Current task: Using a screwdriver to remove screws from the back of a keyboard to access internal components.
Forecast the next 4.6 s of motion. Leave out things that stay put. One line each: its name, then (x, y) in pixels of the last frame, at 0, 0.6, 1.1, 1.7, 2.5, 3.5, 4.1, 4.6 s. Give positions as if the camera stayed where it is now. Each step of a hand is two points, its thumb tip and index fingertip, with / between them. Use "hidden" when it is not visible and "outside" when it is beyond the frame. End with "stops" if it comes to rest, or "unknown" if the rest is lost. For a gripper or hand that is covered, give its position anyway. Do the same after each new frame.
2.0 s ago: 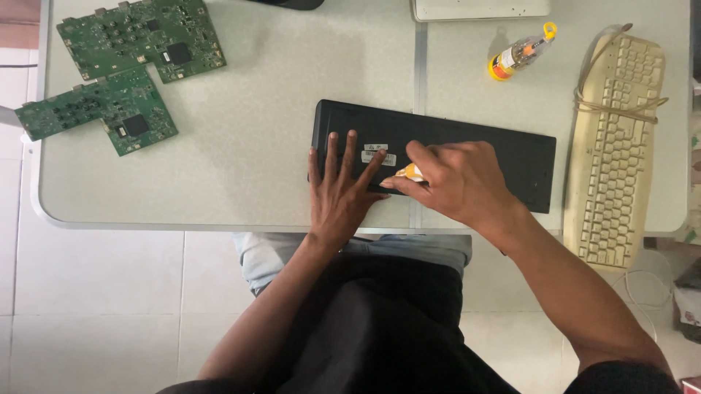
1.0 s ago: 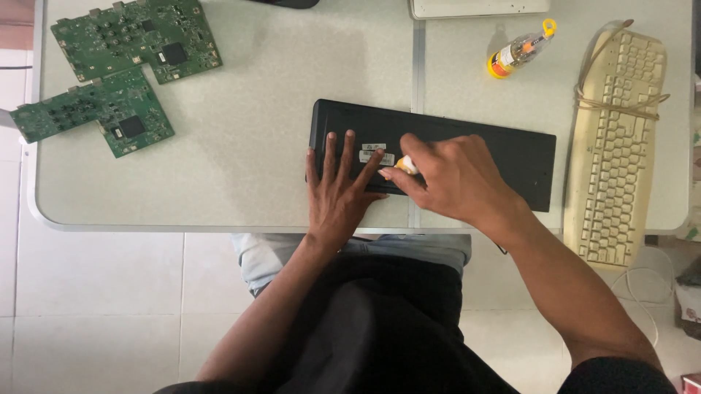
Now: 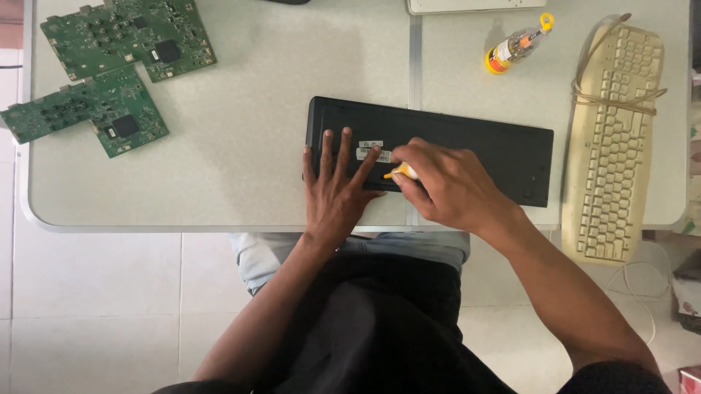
yellow and white screwdriver: (404, 171) (405, 171) (404, 168) (406, 169) (412, 152) (360, 125) (342, 125) (340, 113)
left hand: (379, 194)/(379, 146) (378, 193)/(378, 146) (375, 195)/(378, 146) (379, 195)/(378, 146) (371, 189)/(334, 146) (334, 169)/(318, 135) stops
right hand: (393, 180)/(395, 162) (394, 184)/(405, 163) (385, 181)/(408, 154) (392, 181)/(410, 157) (409, 151)/(427, 142) (359, 117)/(377, 119) (326, 128)/(345, 117) (315, 98)/(350, 97)

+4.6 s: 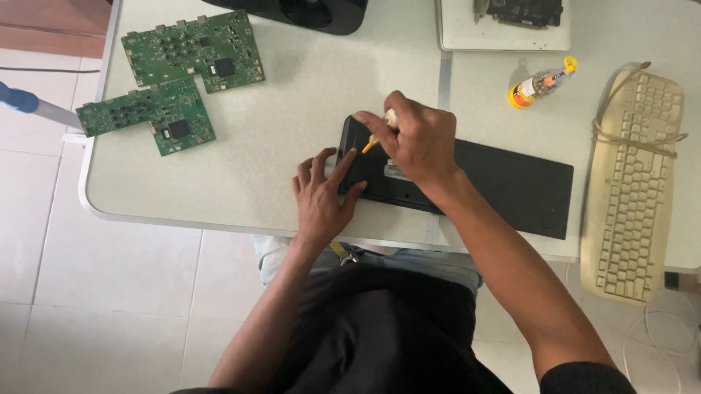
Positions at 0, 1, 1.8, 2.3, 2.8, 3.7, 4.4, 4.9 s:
yellow and white screwdriver: (379, 131) (371, 136) (370, 134) (376, 141) (389, 139) (377, 163) (355, 175) (360, 171)
right hand: (359, 116)/(389, 118) (355, 141)/(358, 121) (359, 141)/(379, 124) (368, 152)/(379, 133) (386, 123)/(399, 126) (368, 155)/(384, 151) (346, 183)/(349, 168) (335, 189)/(378, 165)

